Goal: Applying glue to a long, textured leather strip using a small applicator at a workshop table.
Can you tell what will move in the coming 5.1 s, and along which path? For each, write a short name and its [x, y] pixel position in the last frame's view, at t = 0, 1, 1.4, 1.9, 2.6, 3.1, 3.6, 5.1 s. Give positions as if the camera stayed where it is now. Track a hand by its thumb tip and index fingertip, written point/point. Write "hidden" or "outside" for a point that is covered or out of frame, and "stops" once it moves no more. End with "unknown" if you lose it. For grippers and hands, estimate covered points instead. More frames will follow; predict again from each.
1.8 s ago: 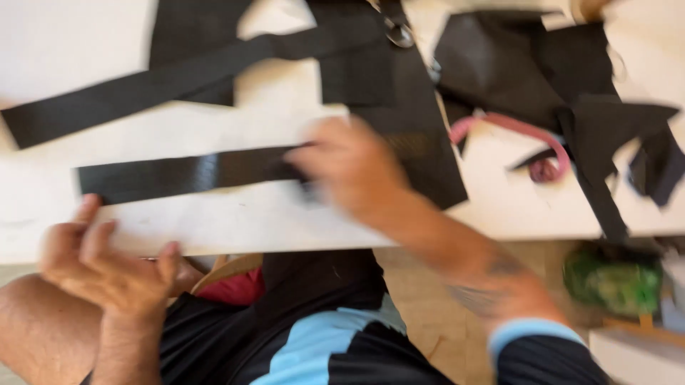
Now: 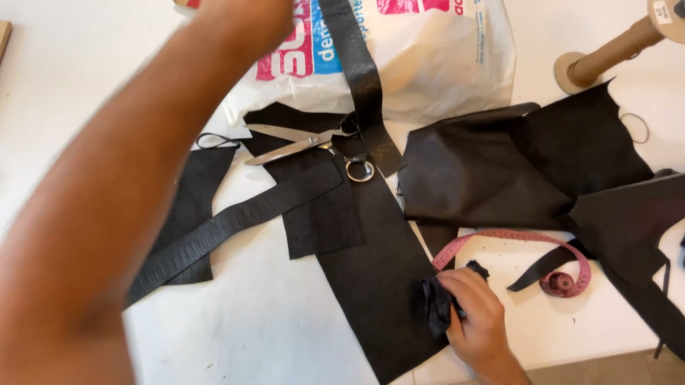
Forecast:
textured black leather strip: [219, 227] [219, 224] [194, 291] [231, 326] [177, 343] [152, 356] [148, 374] outside
glossy black leather strip: [359, 64] [365, 105] stops
dark cloth applicator: [441, 302] [380, 371] outside outside [309, 384] [400, 341] outside outside
long wide black leather panel: [380, 283] [380, 283] [380, 283] [380, 283] [380, 283] [394, 256] [399, 253] [399, 253]
left hand: [234, 29]/[270, 15] [197, 251]/[206, 230] [198, 273]/[214, 283] [213, 351]/[229, 304] [161, 359]/[171, 323] [327, 317]/[318, 252] [247, 352]/[231, 305] outside
right hand: [447, 292]/[438, 282] [382, 354]/[405, 381] outside/[293, 384] outside/[305, 378] [293, 369]/[295, 346] [385, 320]/[395, 305] outside/[369, 373] outside

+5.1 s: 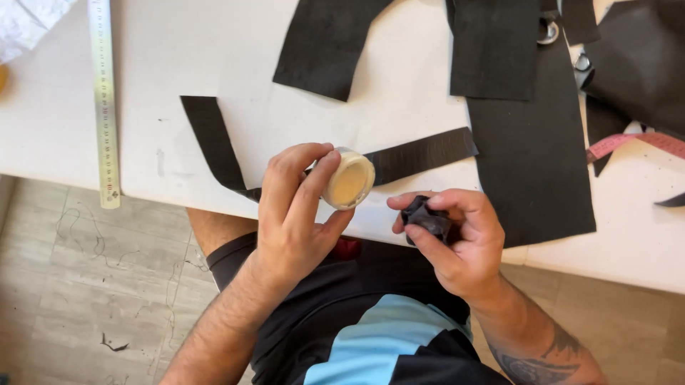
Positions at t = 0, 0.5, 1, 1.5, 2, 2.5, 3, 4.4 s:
textured black leather strip: [310, 176] [310, 176] [310, 176] [310, 176] [317, 178] [288, 167] [285, 166] [239, 165]
dark cloth applicator: [426, 219] [401, 199] [431, 210] [471, 238] [498, 158] [427, 154] [467, 143] [259, 153]
small open glue jar: [345, 179] [373, 187] [343, 168] [255, 53] stops
left hand: [345, 178]/[332, 153] [372, 189]/[368, 169] [350, 167]/[339, 148] [263, 77]/[256, 29] [387, 189]/[386, 167] [377, 194]/[375, 166] [391, 205]/[382, 168] [142, 163]/[155, 157]
right hand: [412, 225]/[432, 210] [411, 202]/[395, 196] [427, 197]/[423, 171] [476, 230]/[479, 208] [478, 159]/[476, 150] [430, 140]/[420, 150] [462, 135]/[447, 138] [254, 158]/[245, 155]

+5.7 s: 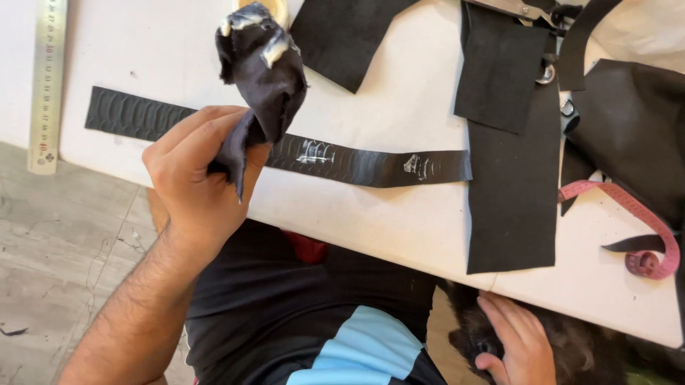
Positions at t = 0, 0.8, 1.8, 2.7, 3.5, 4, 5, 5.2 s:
textured black leather strip: [280, 153] [280, 153] [262, 144] [251, 131] [251, 131] [254, 136] stops
dark cloth applicator: [262, 86] [245, 118] [413, 154] [419, 162] [384, 152] [400, 156] [426, 172] [427, 177]
left hand: [264, 127]/[255, 124] [231, 146]/[233, 142] [356, 193]/[345, 159] [351, 166]/[363, 119] [353, 164]/[362, 121] [355, 171]/[370, 126] stops
right hand: [475, 364]/[476, 302] [460, 330]/[463, 306] [433, 150]/[411, 148] [426, 168]/[423, 163] [388, 154]/[392, 157] [400, 157]/[398, 157] [428, 170]/[427, 170] [425, 174]/[428, 173]

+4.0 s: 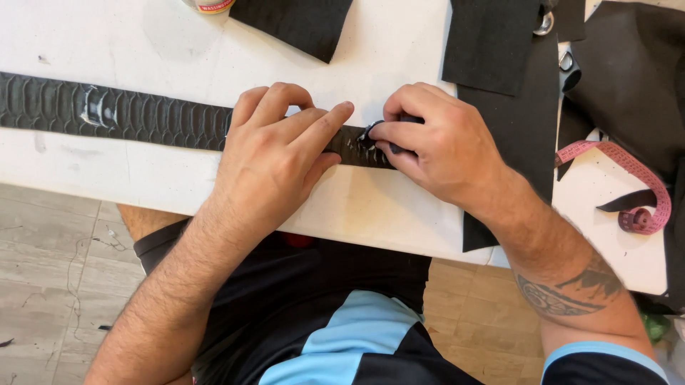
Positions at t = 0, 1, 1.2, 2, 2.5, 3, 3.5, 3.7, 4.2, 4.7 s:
textured black leather strip: [209, 126] [211, 126] [209, 127] [200, 127] [189, 121] [180, 119] [185, 122] [184, 120] [211, 128] [273, 145]
dark cloth applicator: [383, 135] [413, 150] [415, 155] [364, 148] [382, 150] [342, 146] [289, 138] [288, 138] [364, 152] [374, 150]
left hand: [333, 156]/[346, 104] [334, 157]/[344, 103] [333, 156]/[345, 103] [261, 199]/[243, 173] [251, 223]/[219, 149] [252, 224]/[220, 147] [247, 220]/[215, 156] [246, 211]/[216, 156] [275, 223]/[237, 162] [189, 177]/[149, 146]
right hand: [384, 135]/[381, 136] [415, 147]/[415, 148] [412, 152]/[416, 151] [362, 143]/[367, 147] [378, 148]/[379, 153] [339, 143]/[340, 147] [285, 135]/[294, 138] [285, 138]/[288, 142] [358, 143]/[361, 148] [355, 142]/[360, 144]

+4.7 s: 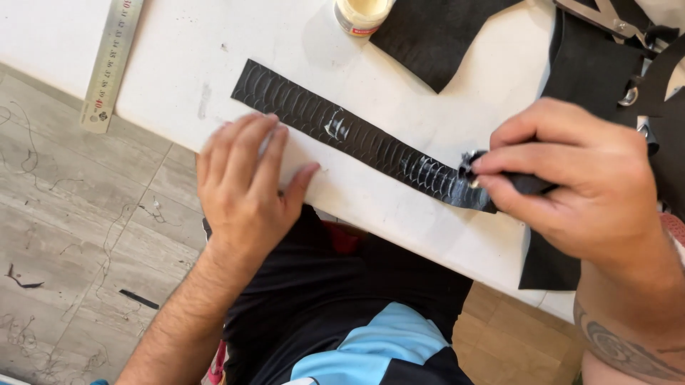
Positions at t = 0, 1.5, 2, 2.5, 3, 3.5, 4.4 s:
textured black leather strip: [385, 153] [355, 160] [359, 166] [369, 168] [380, 158] [363, 148] [385, 161]
dark cloth applicator: [487, 173] [277, 88] [257, 93] [345, 128] [533, 167] [638, 285] [578, 276]
left hand: [318, 165]/[289, 133] [239, 143]/[239, 111] [243, 145]/[240, 111] [254, 145]/[245, 111] [281, 142]/[243, 89] [465, 237]/[499, 183] [374, 182]/[370, 104]
right hand: [470, 163]/[475, 166] [266, 81]/[276, 80] [254, 80]/[270, 79] [341, 134]/[356, 128] [498, 163]/[511, 165] outside [575, 261]/[572, 253]

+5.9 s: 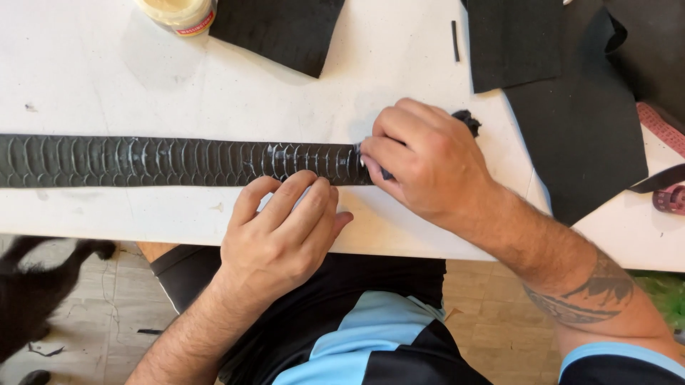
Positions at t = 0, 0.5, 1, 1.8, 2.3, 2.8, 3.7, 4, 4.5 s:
textured black leather strip: [219, 163] [214, 164] [215, 163] [233, 164] [243, 165] [272, 167] [269, 155] [268, 156] [264, 152]
dark cloth applicator: [383, 169] [384, 176] [366, 170] [382, 168] [401, 170] [442, 165] [493, 189] [455, 184] [471, 186]
left hand: [351, 211]/[327, 204] [347, 208]/[329, 203] [345, 209]/[328, 203] [349, 212]/[329, 206] [349, 210]/[331, 206] [354, 211]/[336, 200] [398, 236]/[376, 201] [399, 228]/[378, 208] [395, 224]/[378, 206]
right hand: [371, 145]/[374, 156] [370, 161]/[372, 161] [351, 163]/[361, 170] [374, 164]/[388, 172] [392, 156]/[400, 163] [426, 152]/[434, 160] [454, 176]/[463, 180] [432, 166]/[439, 172] [444, 167]/[454, 177]

